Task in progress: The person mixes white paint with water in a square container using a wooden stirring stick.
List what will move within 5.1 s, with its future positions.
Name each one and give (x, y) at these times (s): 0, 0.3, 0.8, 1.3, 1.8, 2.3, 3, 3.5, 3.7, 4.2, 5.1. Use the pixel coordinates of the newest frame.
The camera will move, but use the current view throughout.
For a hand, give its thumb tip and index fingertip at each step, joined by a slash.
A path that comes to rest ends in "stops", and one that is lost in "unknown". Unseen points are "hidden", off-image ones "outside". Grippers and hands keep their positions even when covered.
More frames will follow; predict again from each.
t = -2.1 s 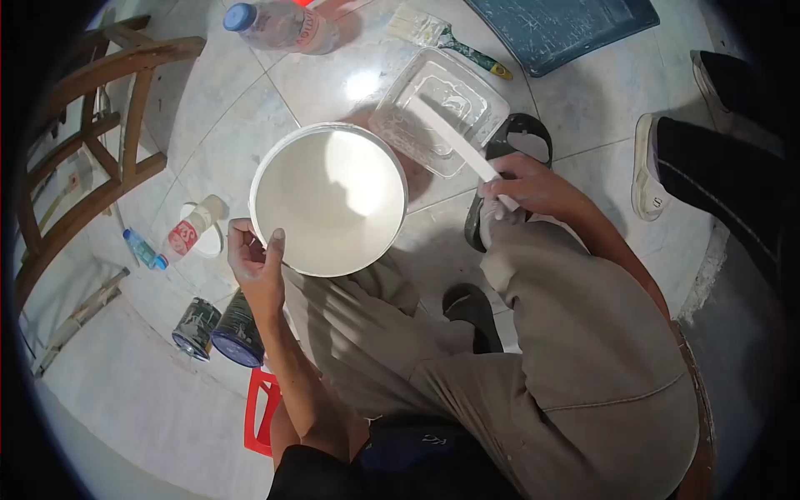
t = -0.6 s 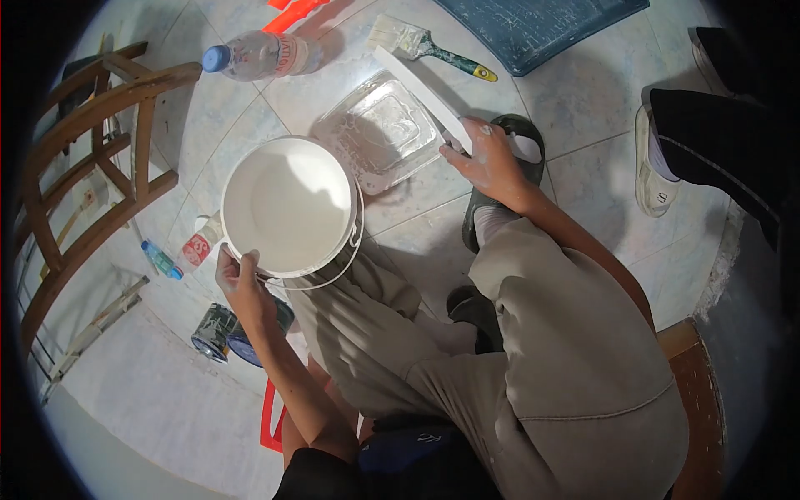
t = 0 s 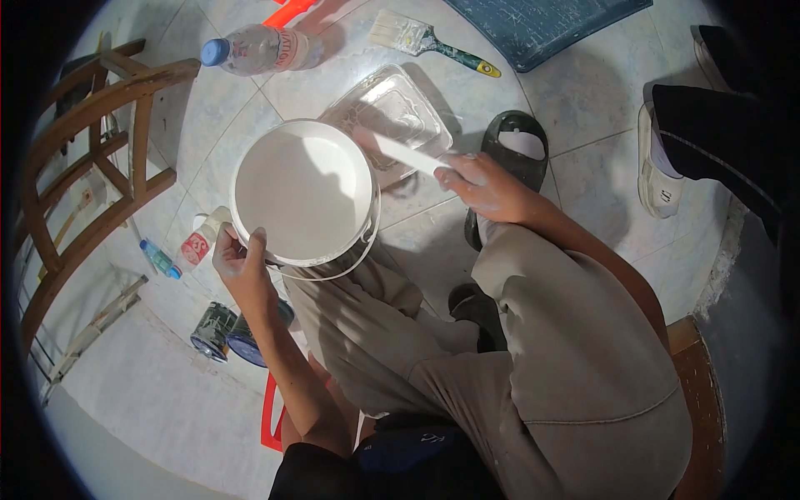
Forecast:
orange and white paint bucket: (304, 194) (301, 195) (273, 209) (251, 208) (259, 198) (262, 196) (252, 197) (249, 209) (250, 208) (248, 207) (240, 226)
white-coated stirring stick: (408, 155) (410, 145) (421, 74) (387, 82) (376, 74) (371, 78) (366, 76) (313, 126) (282, 138) (299, 136) (338, 108)
clear square plastic container: (389, 125) (389, 125) (379, 130) (355, 137) (351, 132) stops
left hand: (260, 228)/(254, 235) (254, 232)/(251, 237) (230, 246)/(230, 237) (215, 240)/(211, 242) (223, 225)/(215, 229) (228, 222)/(218, 224) (216, 231)/(211, 230) (214, 234)/(211, 238) (209, 230)/(203, 230) (220, 238)/(204, 210) (236, 273)/(209, 259)
right hand: (439, 175)/(445, 177) (432, 178)/(446, 176) (441, 132)/(459, 111) (405, 138)/(419, 126) (398, 129)/(405, 112) (395, 132)/(403, 110) (388, 127)/(402, 104) (349, 174)/(358, 160) (304, 191)/(323, 181) (321, 194)/(338, 179) (345, 173)/(365, 166)

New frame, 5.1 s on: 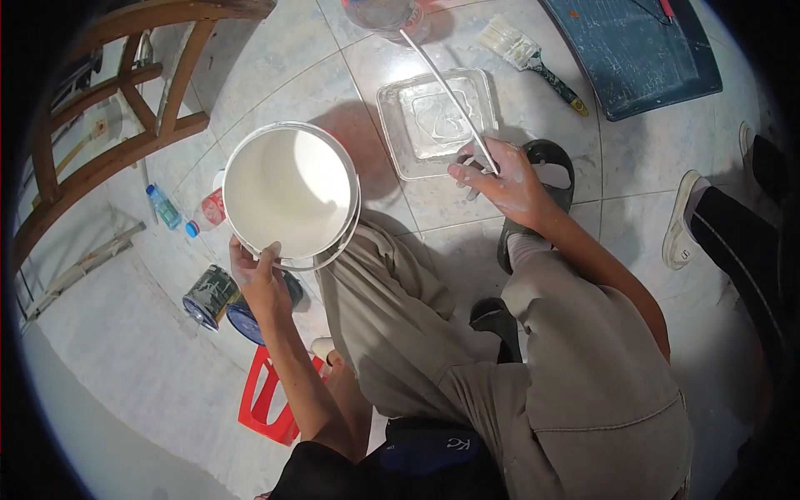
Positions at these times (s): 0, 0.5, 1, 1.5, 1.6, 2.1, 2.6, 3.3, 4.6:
orange and white paint bucket: (291, 192) (283, 190) (279, 230) (311, 217) (307, 221) (267, 263) (276, 255) (337, 235) (288, 277)
white-coated stirring stick: (455, 99) (453, 101) (453, 121) (458, 179) (462, 175) (472, 167) (459, 177) (445, 193) (429, 194)
left hand: (277, 246)/(245, 223) (263, 244)/(245, 226) (241, 282)/(227, 244) (266, 282)/(248, 226) (261, 290)/(244, 229) (223, 334)/(207, 283) (238, 322)/(218, 269) (290, 293)/(260, 228) (251, 353)/(223, 284)
right hand: (450, 169)/(462, 166) (453, 169)/(465, 167) (493, 180)/(496, 170) (494, 213)/(501, 218) (499, 210)/(504, 214) (515, 213)/(499, 199) (503, 222)/(490, 206) (497, 238)/(477, 221) (479, 241)/(460, 223)

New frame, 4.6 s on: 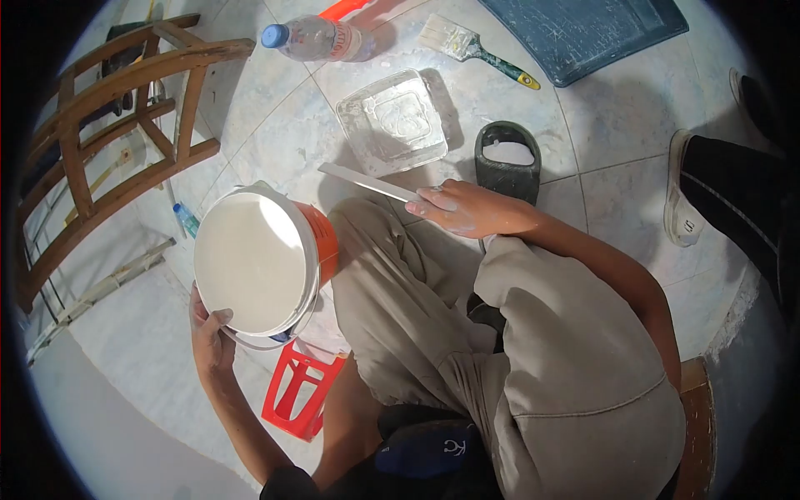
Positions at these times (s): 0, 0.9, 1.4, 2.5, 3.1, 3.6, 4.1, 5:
orange and white paint bucket: (262, 260) (285, 219) (293, 210) (306, 193) (308, 180) (297, 197) (291, 194) (296, 182)
white-coated stirring stick: (374, 185) (388, 184) (395, 182) (403, 182) (403, 178) (391, 185) (402, 128) (413, 112)
left hand: (229, 314)/(217, 267) (230, 256)/(231, 213) (236, 237)/(233, 198) (246, 206)/(250, 182) (251, 202)/(257, 171) (243, 234)/(247, 189) (244, 234)/(245, 196) (251, 212)/(250, 182)
right hand: (426, 223)/(407, 208) (430, 218)/(413, 203) (441, 219)/(416, 203) (434, 215)/(415, 198) (425, 212)/(409, 193) (405, 211)/(392, 200) (445, 169)/(454, 170) (440, 148)/(470, 153)

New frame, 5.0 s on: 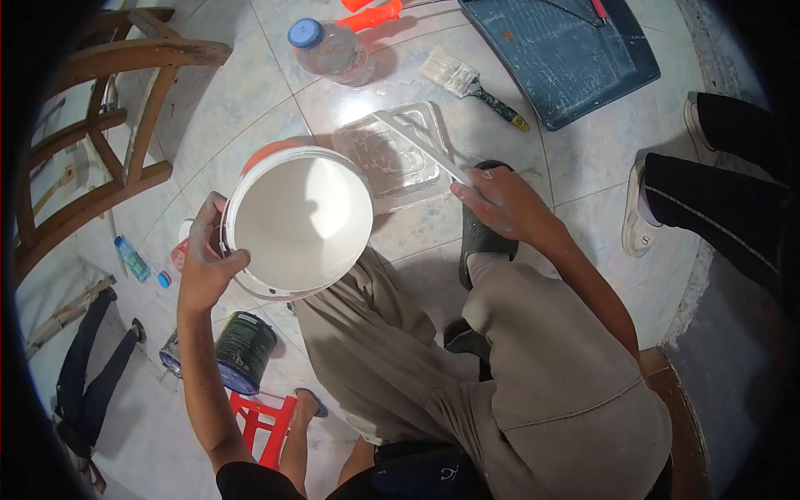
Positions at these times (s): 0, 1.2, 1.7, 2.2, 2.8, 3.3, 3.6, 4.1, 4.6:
orange and white paint bucket: (299, 220) (285, 218) (288, 208) (292, 212) (282, 238) (301, 219) (312, 216) (315, 215) (315, 210)
white-coated stirring stick: (426, 149) (215, 161) (198, 181) (194, 148) (139, 189) (183, 157) (207, 132) (241, 120) (256, 106)
left hand: (241, 257)/(240, 217) (244, 230)/(222, 200) (242, 216)/(256, 198) (248, 209)/(266, 183) (244, 231)/(266, 200) (261, 218)/(285, 187) (256, 218)/(283, 186) (241, 229)/(268, 191) (232, 238)/(260, 194)
right hand: (458, 189)/(479, 193) (299, 162)/(269, 125) (298, 157)/(257, 131) (299, 159)/(261, 123) (276, 172)/(239, 139) (309, 153)/(274, 119) (335, 157)/(304, 115) (350, 159)/(324, 114) (357, 156)/(333, 107)

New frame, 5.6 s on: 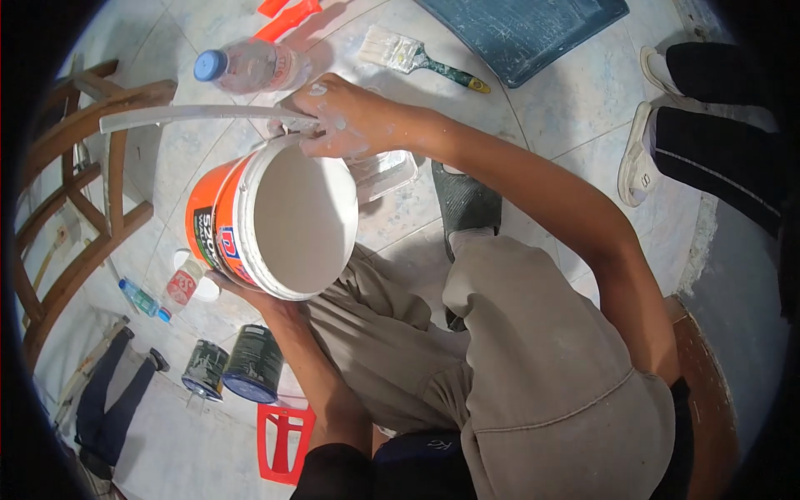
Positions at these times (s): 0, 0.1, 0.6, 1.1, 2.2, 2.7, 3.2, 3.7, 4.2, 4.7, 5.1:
white-coated stirring stick: (206, 112) (210, 109) (214, 102) (218, 91) (228, 74) (231, 72) (230, 71) stops
right hand: (307, 155)/(287, 120) (306, 154)/(289, 118) (307, 150)/(298, 117) (305, 147)/(292, 114) (318, 125)/(295, 106) (317, 124)/(294, 105) (317, 123)/(296, 105) (315, 124)/(297, 106) (308, 140)/(311, 108) stops

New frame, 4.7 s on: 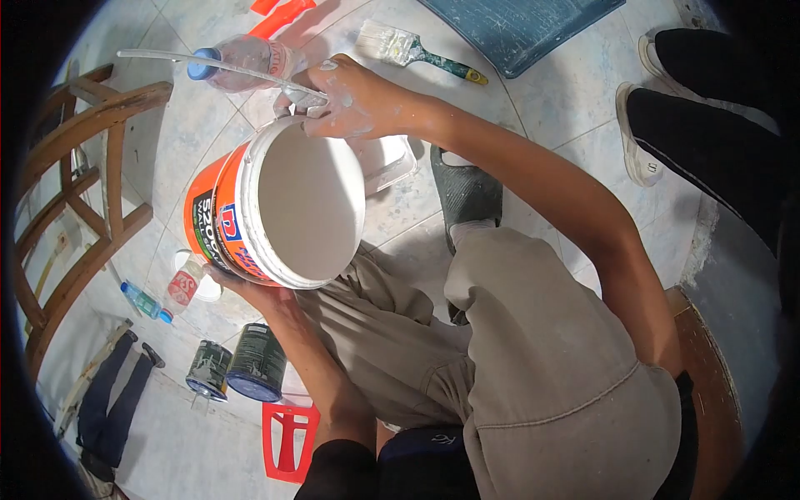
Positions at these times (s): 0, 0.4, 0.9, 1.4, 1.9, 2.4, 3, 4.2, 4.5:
white-coated stirring stick: (225, 65) (227, 63) (229, 61) (229, 60) (229, 59) (231, 57) (231, 56) (237, 51) (237, 52)

